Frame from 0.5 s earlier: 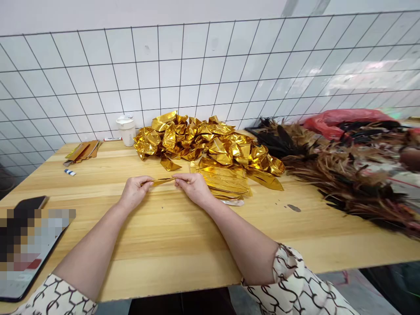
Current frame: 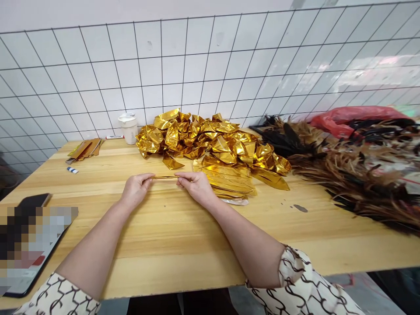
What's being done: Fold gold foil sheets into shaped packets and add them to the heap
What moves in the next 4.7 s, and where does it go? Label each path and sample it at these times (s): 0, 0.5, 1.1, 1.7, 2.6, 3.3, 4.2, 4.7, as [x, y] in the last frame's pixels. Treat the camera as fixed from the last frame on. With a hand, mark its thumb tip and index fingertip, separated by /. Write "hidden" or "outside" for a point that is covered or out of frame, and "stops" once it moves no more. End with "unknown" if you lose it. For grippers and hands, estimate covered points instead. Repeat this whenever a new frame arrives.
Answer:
left hand: [150, 180]/[156, 176] [144, 183]/[157, 176] [155, 180]/[156, 175] [155, 180]/[155, 175] [155, 179]/[155, 176] [153, 177]/[158, 180] [155, 178]/[157, 186] [156, 178]/[157, 187]

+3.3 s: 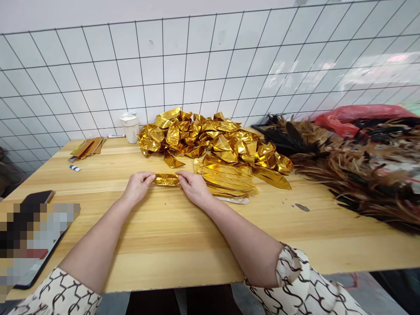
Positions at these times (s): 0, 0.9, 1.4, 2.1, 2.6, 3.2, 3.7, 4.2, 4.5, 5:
paper-backed gold foil sheet: [227, 179] [227, 179] [227, 179] [227, 179] [227, 179] [227, 179] [222, 176] [222, 178] [205, 181] [166, 190]
left hand: [154, 175]/[159, 178] [156, 176]/[158, 185] [157, 176]/[158, 185] [155, 174]/[156, 180] [156, 169]/[154, 174] [154, 166]/[152, 174] [154, 167]/[154, 175] [155, 168]/[154, 177] [158, 169]/[157, 171] [167, 180]/[161, 183]
right hand: [177, 177]/[169, 174] [176, 177]/[170, 173] [175, 178]/[170, 173] [177, 174]/[171, 169] [178, 178]/[173, 181] [221, 129]/[226, 123] [204, 182]/[206, 184] [213, 184]/[209, 189] [201, 172]/[203, 182] [178, 170]/[181, 176]

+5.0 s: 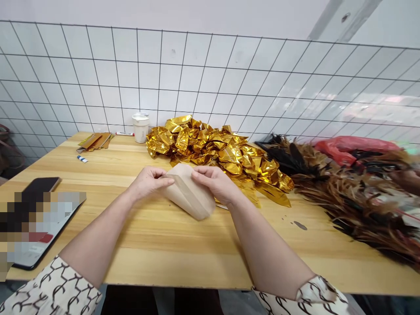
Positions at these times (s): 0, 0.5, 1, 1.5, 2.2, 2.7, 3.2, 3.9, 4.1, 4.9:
paper-backed gold foil sheet: [188, 191] [178, 180] [177, 182] [175, 188] [187, 172] [178, 180] [175, 189] [174, 186] stops
left hand: [177, 182]/[169, 184] [167, 168]/[161, 168] [156, 165]/[157, 164] [162, 177]/[160, 169] [170, 173]/[165, 168] [163, 189]/[166, 177] [159, 182]/[163, 181] [169, 199]/[173, 200] [170, 196]/[172, 201] [156, 189]/[158, 189]
right hand: [190, 174]/[190, 180] [190, 178]/[186, 175] [191, 179]/[188, 174] [196, 173]/[186, 172] [184, 180]/[189, 183] [188, 174]/[193, 180] [184, 187]/[188, 193] [175, 189]/[169, 186] [174, 192]/[169, 190] [165, 203]/[161, 192]

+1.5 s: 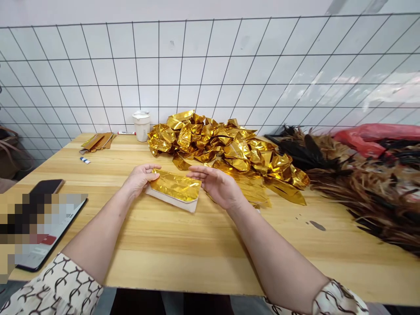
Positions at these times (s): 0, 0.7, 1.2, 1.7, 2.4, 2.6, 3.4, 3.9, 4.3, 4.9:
paper-backed gold foil sheet: [175, 188] [187, 171] [177, 180] [176, 189] [175, 186] [174, 186] [172, 188] [175, 188] [174, 186] [171, 187]
left hand: [164, 177]/[161, 168] [171, 173]/[166, 167] [164, 189]/[168, 176] [161, 181]/[165, 181] [172, 199]/[176, 199] [173, 195]/[175, 201] [158, 188]/[161, 188] [174, 186]/[175, 180] [171, 207]/[167, 185] [169, 208]/[165, 184]
right hand: [198, 171]/[188, 171] [186, 179]/[191, 183] [189, 173]/[196, 179] [187, 186]/[192, 192] [178, 188]/[172, 185] [176, 192]/[171, 189] [167, 203]/[163, 191] [160, 216]/[157, 192] [160, 214]/[156, 188] [166, 213]/[173, 186]

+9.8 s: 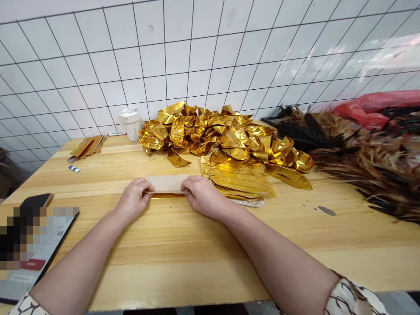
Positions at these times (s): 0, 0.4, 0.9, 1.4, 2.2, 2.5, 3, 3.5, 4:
left hand: [147, 192]/[152, 193] [159, 200]/[165, 194] [168, 206]/[176, 200] [167, 206]/[173, 198] [153, 193]/[152, 200] [150, 190]/[149, 198] [150, 189]/[148, 196] [151, 191]/[152, 182] [151, 191]/[153, 173]
right hand: [189, 192]/[181, 193] [180, 204]/[183, 199] [170, 208]/[173, 197] [166, 212]/[171, 195] [180, 201]/[187, 199] [183, 195]/[188, 199] [183, 190]/[186, 193] [183, 191]/[179, 174] [183, 191]/[179, 179]

